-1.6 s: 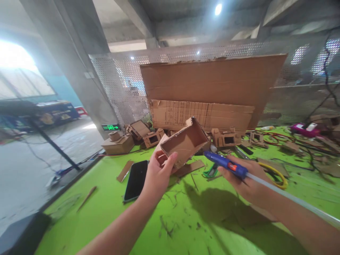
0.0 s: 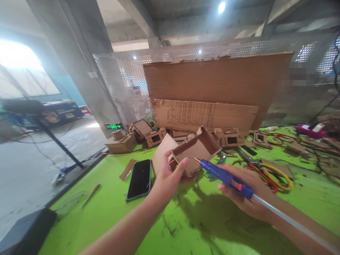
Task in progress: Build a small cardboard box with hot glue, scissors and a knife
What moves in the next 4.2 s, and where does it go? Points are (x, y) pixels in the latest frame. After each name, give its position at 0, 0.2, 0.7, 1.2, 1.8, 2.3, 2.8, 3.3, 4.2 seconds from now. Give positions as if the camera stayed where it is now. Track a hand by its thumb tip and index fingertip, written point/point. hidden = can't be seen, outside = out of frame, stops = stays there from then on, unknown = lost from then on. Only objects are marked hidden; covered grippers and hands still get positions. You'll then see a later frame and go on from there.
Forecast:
small open cardboard box: (195, 152) (196, 152) (195, 153) (196, 155) (195, 156) (199, 157) (200, 157) (200, 157) (193, 152)
left hand: (189, 159)/(179, 151) (192, 160)/(181, 148) (193, 167)/(182, 148) (192, 173)/(184, 149) (198, 181)/(182, 149) (195, 189)/(187, 153) (192, 190)/(189, 154) (193, 189)/(188, 153) (191, 182)/(181, 148)
right hand: (219, 186)/(211, 169) (218, 185)/(211, 169) (218, 184)/(211, 170) (218, 180)/(225, 191) (218, 183)/(224, 196) (219, 188)/(230, 199) (218, 188)/(230, 202) (216, 189)/(233, 205) (214, 191)/(230, 205)

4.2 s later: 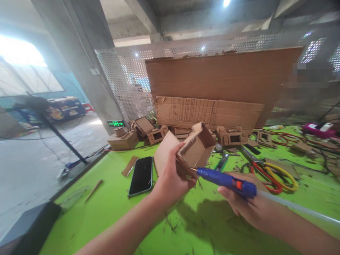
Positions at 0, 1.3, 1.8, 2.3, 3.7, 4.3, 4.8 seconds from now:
small open cardboard box: (195, 149) (187, 144) (187, 143) (187, 143) (187, 143) (166, 129) (157, 126)
blue hot glue gun: (229, 183) (229, 180) (231, 174) (230, 179) (231, 176) (215, 181) (204, 188)
left hand: (193, 180)/(183, 145) (188, 169)/(172, 138) unknown
right hand: (217, 190)/(233, 205) (218, 185)/(229, 197) (220, 182)/(235, 196) (220, 185)/(232, 198) (221, 182)/(233, 196) (220, 189)/(220, 183) (214, 199)/(207, 189)

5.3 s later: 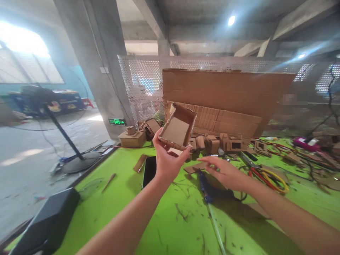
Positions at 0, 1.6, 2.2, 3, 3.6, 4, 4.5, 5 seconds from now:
small open cardboard box: (178, 128) (200, 148) (202, 151) (202, 151) (205, 151) (205, 151) (206, 153) (203, 148)
flat cardboard panel: (176, 151) (218, 147) (212, 149) (211, 149) (214, 151) (213, 151) (214, 152) (212, 148)
left hand: (190, 149)/(164, 131) (203, 171)/(189, 142) (203, 175)/(192, 144) (204, 176)/(192, 145) (207, 178)/(196, 146) (208, 178)/(196, 146) (210, 180)/(196, 149) (201, 174)/(197, 146)
right hand: (206, 169)/(197, 162) (236, 141)/(233, 137) (231, 142)/(229, 140) (230, 143)/(228, 140) (230, 143)/(228, 140) (230, 143)/(227, 141) (230, 144)/(228, 144) (225, 145)/(223, 146)

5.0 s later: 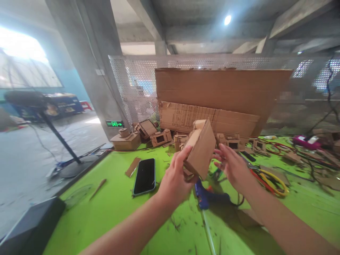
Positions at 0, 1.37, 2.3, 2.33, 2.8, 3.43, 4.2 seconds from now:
small open cardboard box: (197, 150) (206, 163) (199, 154) (199, 153) (211, 149) (211, 163) (202, 165)
flat cardboard panel: (203, 150) (219, 167) (213, 147) (214, 147) (210, 148) (192, 160) (197, 143)
left hand: (195, 178)/(189, 149) (204, 173)/(200, 158) (205, 174)/(187, 155) (204, 175)/(186, 155) (201, 169)/(190, 151) (196, 163)/(193, 177) (193, 162)/(194, 154)
right hand: (220, 146)/(218, 147) (214, 172)/(204, 148) (213, 164)/(205, 155) (210, 166)/(204, 155) (215, 158)/(213, 147) (218, 156)/(209, 153) (208, 176)/(206, 153)

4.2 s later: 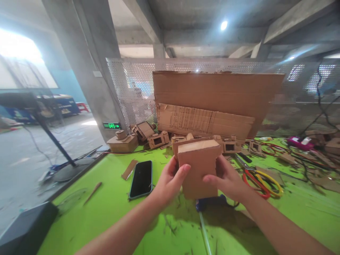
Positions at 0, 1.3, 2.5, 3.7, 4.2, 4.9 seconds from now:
small open cardboard box: (199, 167) (196, 159) (204, 184) (199, 201) (190, 169) (204, 151)
flat cardboard panel: (193, 145) (200, 181) (196, 159) (185, 201) (183, 171) (188, 154)
left hand: (190, 164)/(191, 156) (198, 171)/(195, 161) (196, 178)/(193, 162) (182, 157)/(195, 170) (168, 148)/(182, 155) (178, 150)/(189, 163)
right hand: (205, 178)/(203, 155) (204, 161)/(206, 151) (211, 176)/(215, 162) (210, 170)/(202, 158) (207, 169)/(202, 151) (217, 151)/(205, 152)

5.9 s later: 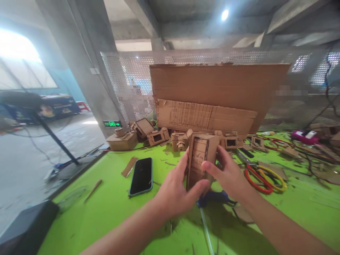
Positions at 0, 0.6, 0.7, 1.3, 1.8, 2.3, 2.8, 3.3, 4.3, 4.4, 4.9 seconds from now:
small open cardboard box: (203, 161) (210, 159) (210, 160) (208, 160) (202, 159) (203, 151) (202, 151) (204, 164) (200, 164) (200, 164) (202, 166)
flat cardboard panel: (190, 162) (198, 155) (197, 156) (195, 157) (187, 157) (191, 144) (205, 132) (204, 146) stops
left hand: (204, 182)/(189, 150) (198, 175)/(205, 169) (200, 177)/(207, 177) (198, 185)/(201, 186) (195, 186)/(203, 168) (198, 180)/(197, 160) (188, 160)/(183, 145) (198, 174)/(190, 154) (191, 170)/(187, 154) (191, 169)/(187, 153) (193, 176)/(187, 154)
right hand: (202, 164)/(206, 145) (207, 155)/(210, 144) (207, 155)/(210, 144) (204, 159)/(213, 142) (199, 171)/(212, 142) (196, 179)/(214, 142) (206, 165)/(227, 131) (212, 168)/(218, 145) (219, 162)/(215, 144) (218, 162)/(214, 145) (219, 170)/(215, 147)

